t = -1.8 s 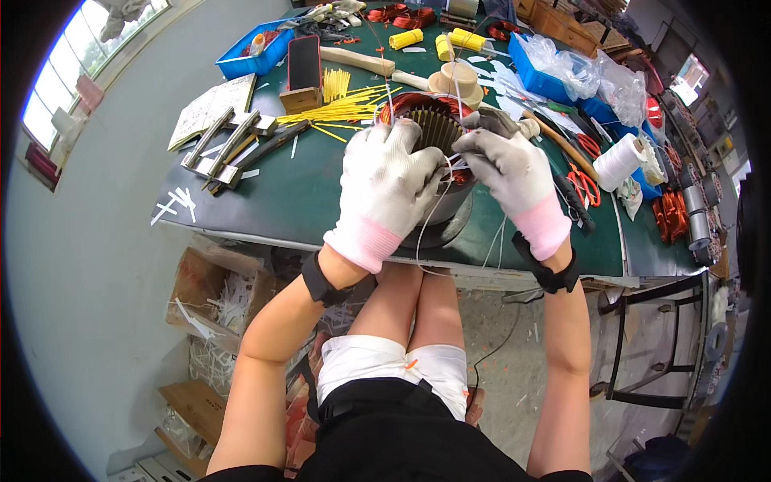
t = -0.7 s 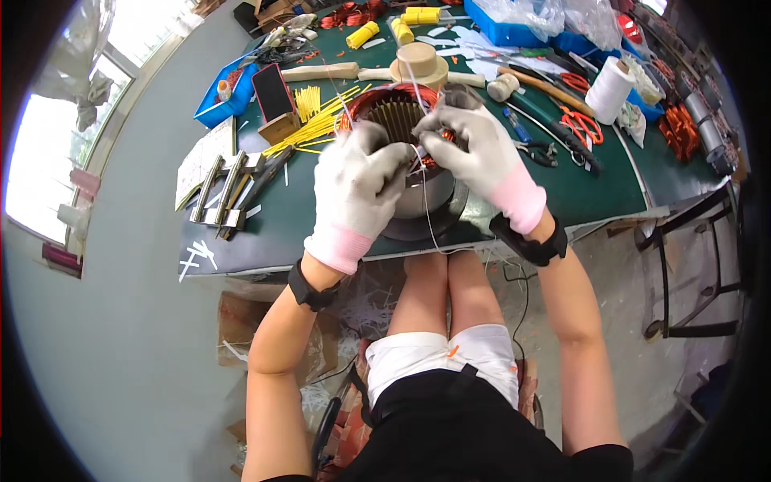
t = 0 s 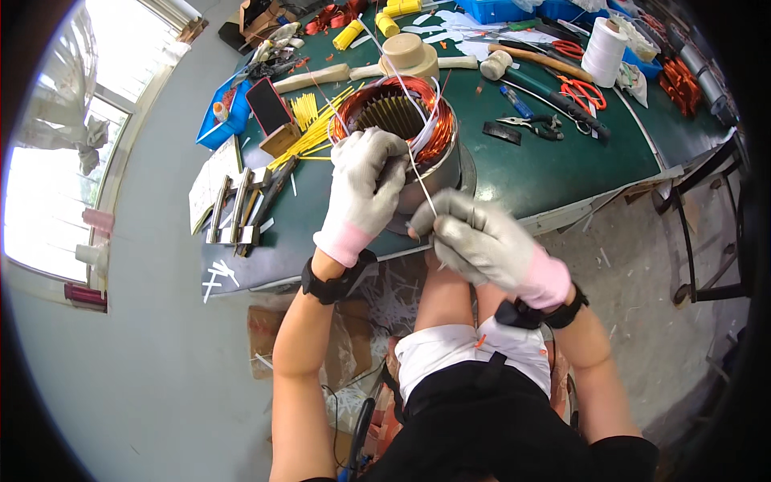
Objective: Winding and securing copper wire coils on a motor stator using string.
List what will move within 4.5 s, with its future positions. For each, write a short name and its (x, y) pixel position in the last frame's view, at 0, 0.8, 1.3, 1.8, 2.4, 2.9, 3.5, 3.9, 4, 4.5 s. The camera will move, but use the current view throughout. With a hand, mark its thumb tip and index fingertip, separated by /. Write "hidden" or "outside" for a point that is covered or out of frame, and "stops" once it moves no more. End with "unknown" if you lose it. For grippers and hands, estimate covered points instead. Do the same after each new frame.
motor stator with copper coils: (398, 139) (388, 116) (400, 144) (402, 143) (401, 142) (400, 142) (402, 139) (400, 140) (399, 140) (400, 123)
white binding string: (423, 188) (406, 162) (428, 182) (429, 177) (423, 175) (418, 173) (422, 172) (418, 173) (420, 176) (379, 157)
left hand: (401, 162)/(403, 157) (399, 170)/(405, 161) (339, 175)/(327, 151) (363, 171)/(365, 157) (361, 177)/(364, 156) (364, 171)/(369, 153) (363, 173)/(370, 160) (360, 184)/(376, 164) (356, 184)/(378, 159) (358, 171)/(366, 153)
right hand: (438, 207)/(423, 206) (430, 155)/(419, 161) (455, 177)/(439, 191) (460, 173)/(445, 187) (453, 176)/(438, 189) (449, 177)/(434, 190) (450, 176)/(435, 189) (451, 174)/(436, 188) (448, 176)/(432, 189) (382, 164)/(387, 151)

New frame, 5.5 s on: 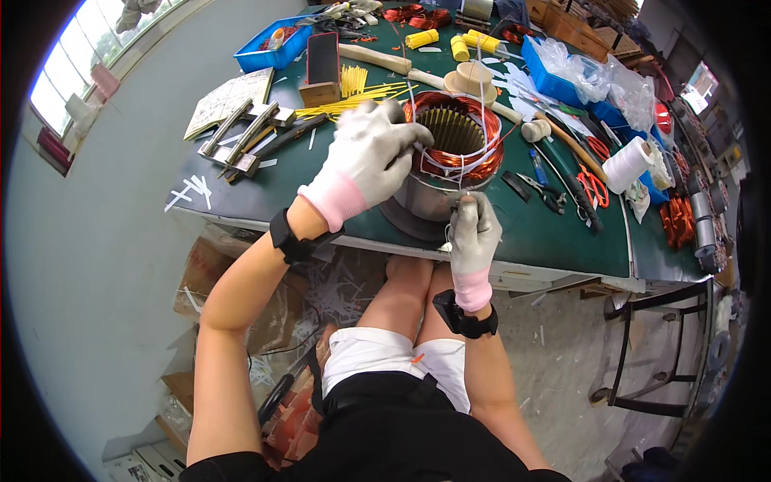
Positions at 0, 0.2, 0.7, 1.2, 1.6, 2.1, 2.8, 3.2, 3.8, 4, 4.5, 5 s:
motor stator with copper coils: (448, 151) (468, 144) (451, 144) (448, 150) (448, 134) (459, 163) (450, 152) (450, 152) (459, 156) (450, 147) stops
white binding string: (455, 188) (461, 188) (454, 191) (433, 204) (418, 234) (444, 187) (452, 191) (453, 192) (444, 200) (430, 233) (429, 198) (428, 207)
left hand: (399, 158)/(418, 145) (445, 159)/(451, 146) (447, 160)/(442, 157) (451, 165)/(435, 164) (448, 145)/(444, 147) (451, 151)/(463, 148) (392, 175)/(396, 149) (410, 183)/(432, 156) (445, 165)/(453, 153) (462, 195)/(481, 186) (335, 88)/(342, 64) (435, 175)/(451, 158)
right hand: (465, 198)/(449, 203) (469, 203)/(453, 203) (488, 173)/(480, 171) (463, 214)/(448, 215) (479, 194)/(465, 198) (464, 207)/(448, 210) (466, 208)/(453, 211) (468, 211)/(455, 214) (440, 241)/(431, 233) (429, 250)/(422, 240) (443, 242)/(424, 237) (453, 244)/(435, 241)

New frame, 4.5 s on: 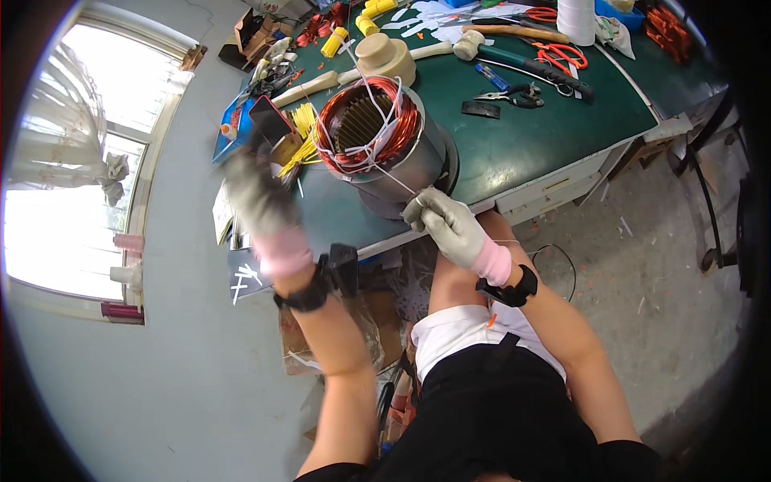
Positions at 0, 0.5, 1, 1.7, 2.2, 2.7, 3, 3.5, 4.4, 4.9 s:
white binding string: (398, 181) (398, 191) (404, 181) (437, 172) (401, 165) (418, 176) (433, 130) (506, 164) (511, 183) (415, 160)
left hand: (245, 173)/(240, 151) (372, 166)/(371, 146) (373, 169)/(378, 142) (375, 159)/(364, 142) (383, 164)/(379, 136) (388, 157)/(329, 98) (384, 156)/(378, 144) (378, 163)/(373, 146) (382, 171)/(375, 154) (380, 170)/(379, 138)
right hand: (420, 216)/(406, 219) (427, 212)/(410, 220) (443, 187)/(427, 204) (499, 142)/(473, 121) (411, 172)/(385, 136) (408, 113)/(388, 99) (454, 170)/(441, 151) (631, 231)/(626, 226) (575, 236)/(578, 254) (429, 185)/(438, 149)

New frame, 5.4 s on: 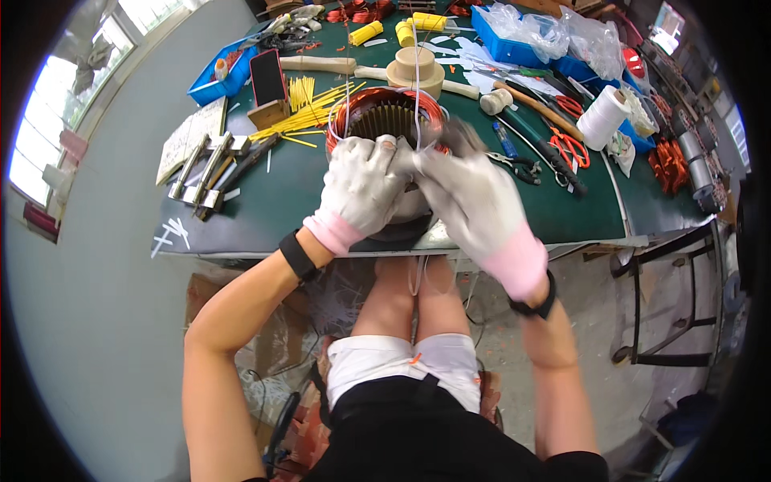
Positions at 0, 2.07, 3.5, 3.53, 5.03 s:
motor stator with copper coils: (388, 130) (406, 155) (411, 140) (411, 139) (395, 148)
white binding string: (417, 268) (462, 94) (471, 133) (468, 132) (434, 227)
left hand: (399, 185)/(405, 154) outside/(437, 17) (434, 184)/(436, 160) (438, 183)/(440, 162) (391, 180)/(398, 154)
right hand: (435, 193)/(425, 174) (458, 124)/(453, 134) (479, 110)/(474, 120) (482, 108)/(477, 116) (438, 159)/(428, 138)

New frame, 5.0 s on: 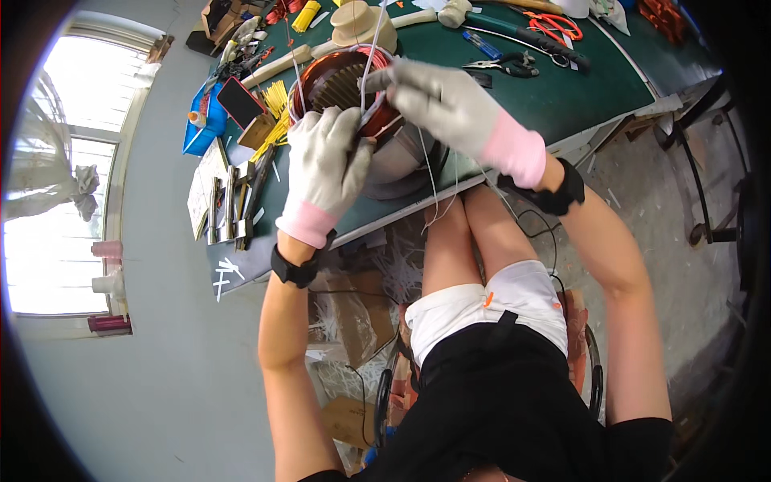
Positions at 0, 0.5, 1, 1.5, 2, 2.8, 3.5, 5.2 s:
white binding string: (428, 169) (432, 161) (432, 128) (459, 96) (391, 133) (418, 159) (529, 144) (401, 148)
left hand: (364, 145)/(356, 118) (368, 146)/(361, 122) (354, 137)/(354, 123) (371, 140)/(360, 120) (376, 138)/(367, 96) (380, 138)/(341, 88) (371, 141)/(357, 83) (381, 137)/(378, 96)
right hand: (390, 103)/(373, 87) (395, 113)/(379, 106) (403, 46)/(398, 76) (479, 34)/(485, 30) (407, 137)/(372, 100) (453, 198)/(441, 196) (646, 252)/(642, 241) (422, 158)/(404, 168)

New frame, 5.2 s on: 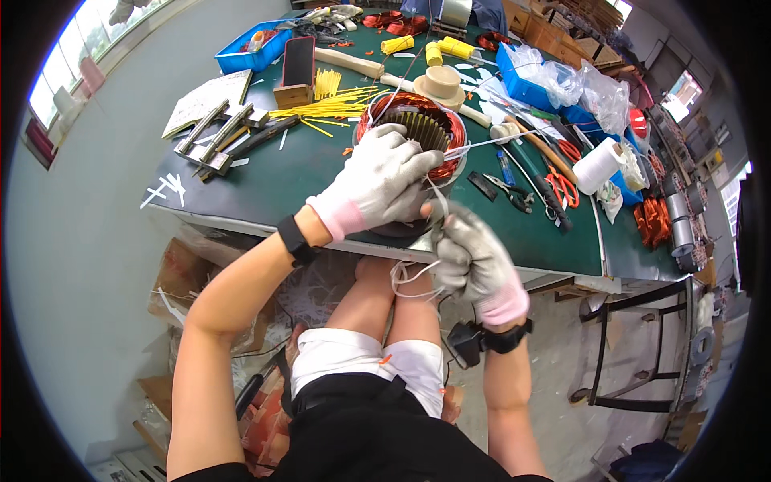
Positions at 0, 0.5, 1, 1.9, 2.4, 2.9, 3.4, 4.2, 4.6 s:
motor stator with copper coils: (412, 145) (406, 131) (417, 147) (417, 143) (412, 151) (411, 146) (413, 140) (421, 110) (412, 130)
white binding string: (437, 199) (400, 233) (482, 191) (468, 227) (421, 260) (429, 248) (421, 186) (378, 219) (383, 242)
left hand: (414, 180)/(442, 153) (409, 166)/(406, 160) (418, 175)/(419, 157) (404, 165)/(412, 80) (389, 174)/(390, 155) (400, 178)/(407, 163) (400, 177)/(420, 166) (401, 142)/(398, 140) (398, 137)/(394, 137)
right hand: (446, 216)/(428, 214) (454, 157)/(450, 169) (514, 188)/(518, 179) (449, 203)/(442, 156) (546, 446)/(538, 439) (467, 185)/(468, 160) (414, 206)/(429, 197) (437, 135)/(444, 150) (438, 172)/(423, 182)

